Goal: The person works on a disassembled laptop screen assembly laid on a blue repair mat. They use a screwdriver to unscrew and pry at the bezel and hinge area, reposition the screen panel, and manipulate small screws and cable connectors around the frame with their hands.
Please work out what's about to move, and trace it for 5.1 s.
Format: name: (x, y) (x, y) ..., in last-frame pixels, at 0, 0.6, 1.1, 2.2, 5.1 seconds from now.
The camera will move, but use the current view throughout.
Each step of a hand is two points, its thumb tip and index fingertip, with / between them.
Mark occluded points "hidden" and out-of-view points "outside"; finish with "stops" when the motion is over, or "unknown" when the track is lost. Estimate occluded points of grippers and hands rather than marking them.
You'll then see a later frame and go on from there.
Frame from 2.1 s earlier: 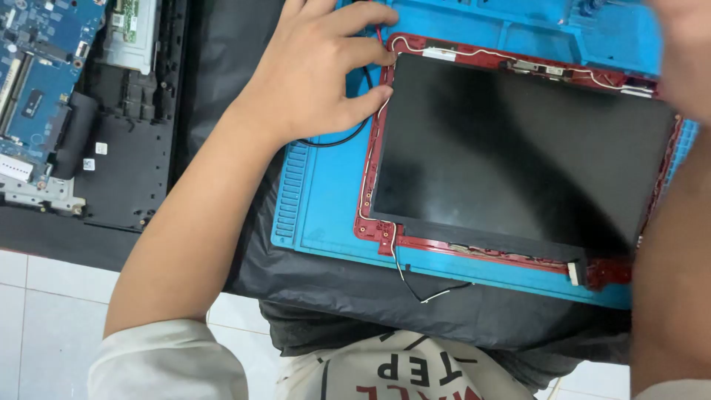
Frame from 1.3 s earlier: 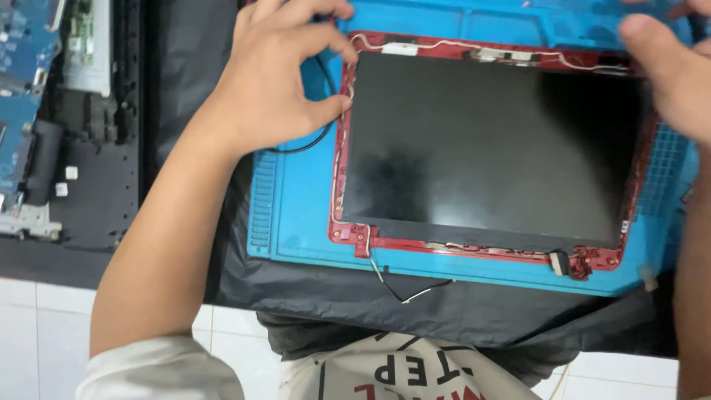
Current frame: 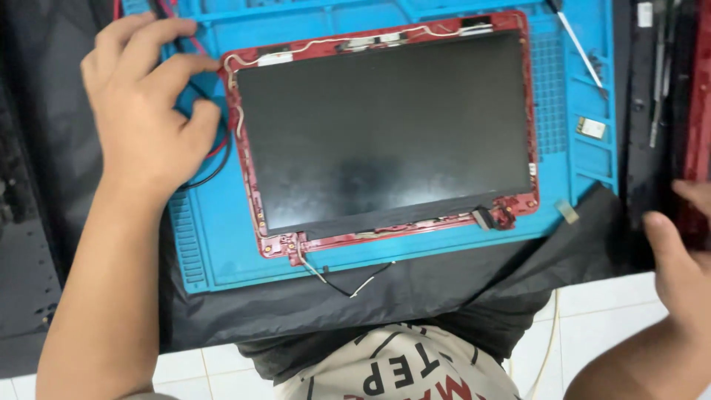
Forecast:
long screwdriver with dark blue handle: (570, 33) (570, 33) (570, 33) (602, 45) hidden
left hand: (187, 114)/(201, 84) (188, 114)/(195, 92) (261, 149)/(277, 111) (241, 136)/(266, 95) unknown
right hand: (654, 222)/(680, 195) (554, 227)/(585, 210) (501, 245)/(512, 226) outside unknown

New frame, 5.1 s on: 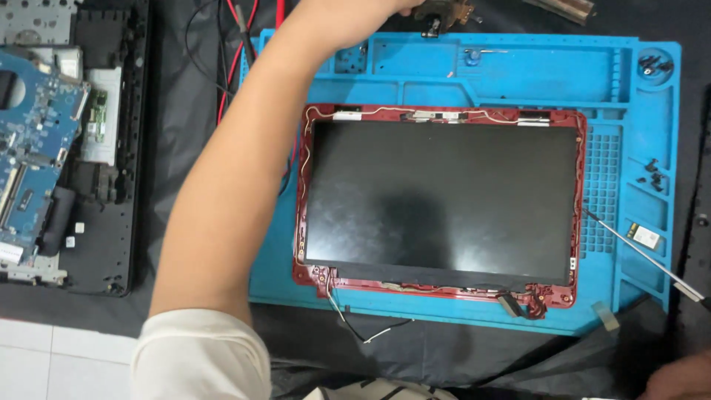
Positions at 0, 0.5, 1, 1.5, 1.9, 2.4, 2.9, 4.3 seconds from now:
long screwdriver with dark blue handle: hidden hidden (613, 235) (457, 225) (467, 230) (466, 251) (514, 196) (478, 204)
metal laptop hinge bracket: hidden (369, 194) (363, 209) (376, 201) (388, 202) (385, 207) (387, 214) (390, 183)

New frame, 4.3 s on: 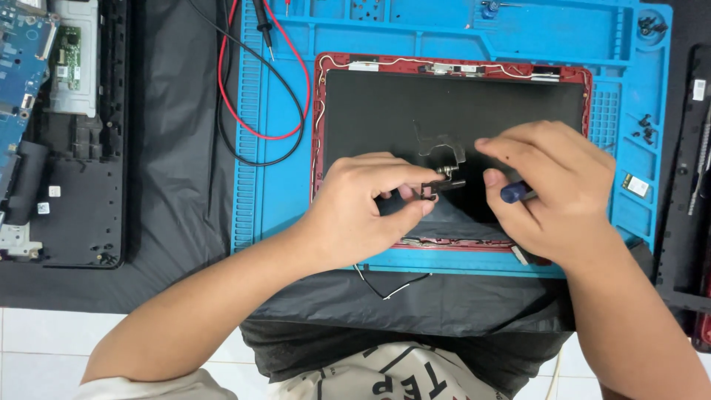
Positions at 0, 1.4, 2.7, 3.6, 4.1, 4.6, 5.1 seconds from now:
long screwdriver with dark blue handle: (517, 192) (517, 218) (532, 244) (634, 334) (583, 310) (574, 310) (582, 316)
metal laptop hinge bracket: (442, 172) (324, 245) (309, 239) (568, 247) (558, 244) (549, 242) (548, 249)
left hand: (426, 207)/(439, 180) (324, 268)/(311, 248) (330, 283)/(334, 260) (585, 309)/(599, 276) (540, 299)/(548, 255) (538, 325)/(546, 276) (533, 316)/(545, 267)
right hand: (489, 166)/(487, 145) (475, 183)/(478, 168) (483, 202)/(484, 191) (621, 278)/(626, 268) (576, 275)/(586, 249) (558, 283)/(565, 253) (567, 284)/(568, 261)

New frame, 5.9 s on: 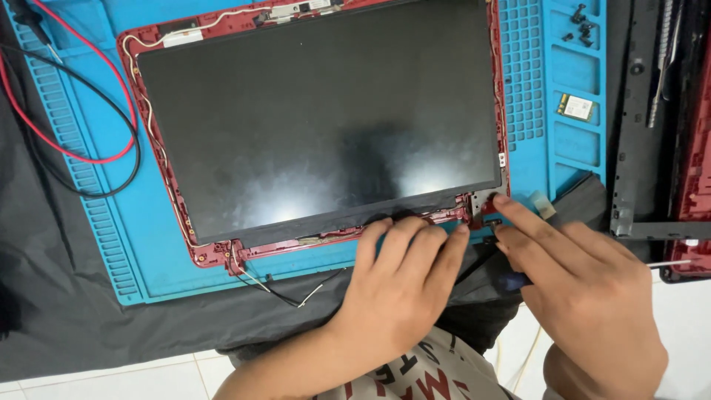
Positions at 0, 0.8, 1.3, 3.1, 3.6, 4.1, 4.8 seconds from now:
long screwdriver with dark blue handle: (515, 282) (503, 279) (499, 284) hidden hidden outside outside
metal laptop hinge bracket: (487, 213) (484, 211) (484, 210) (485, 229) (486, 237) (490, 256) (481, 259)
left hand: (445, 272)/(458, 228) (431, 265)/(444, 220) (435, 268)/(449, 230) (455, 304)/(498, 242) (459, 302)/(496, 250) (469, 320)/(509, 275) (458, 322)/(496, 274)

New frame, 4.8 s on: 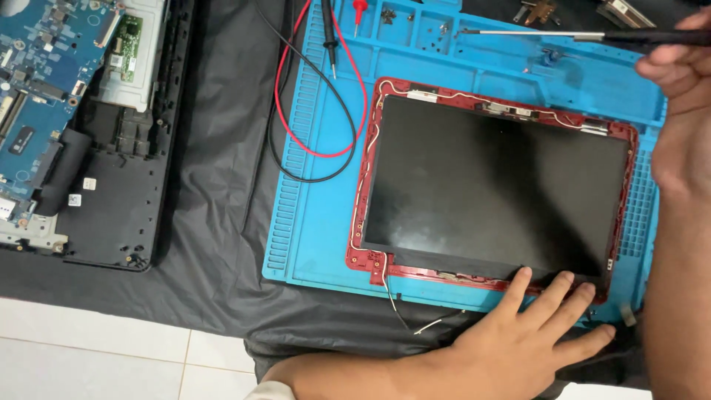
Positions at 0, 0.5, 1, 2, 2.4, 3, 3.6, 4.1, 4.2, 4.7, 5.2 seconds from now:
long screwdriver with dark blue handle: (594, 37) hidden hidden (611, 360) (607, 360) (607, 359) (604, 362) (600, 366) (600, 366) (596, 377) (592, 371)
metal laptop hinge bracket: (589, 313) (595, 305) (622, 305) stops
left hand: (558, 363)/(609, 326) (572, 354)/(612, 320) (583, 328)/(576, 284) (547, 314)/(550, 300) (542, 322)/(549, 305) (540, 329)/(542, 310) (518, 319)/(514, 303) (521, 325)/(521, 309) (523, 327)/(523, 312) (517, 327)/(532, 311) (523, 330)/(525, 321)

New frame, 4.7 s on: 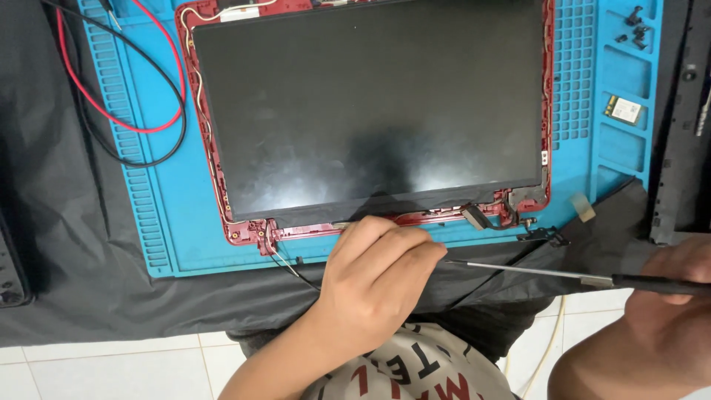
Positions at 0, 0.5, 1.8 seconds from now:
left hand: (431, 264)/(438, 244) (441, 266)/(437, 257) (450, 274)/(453, 244)

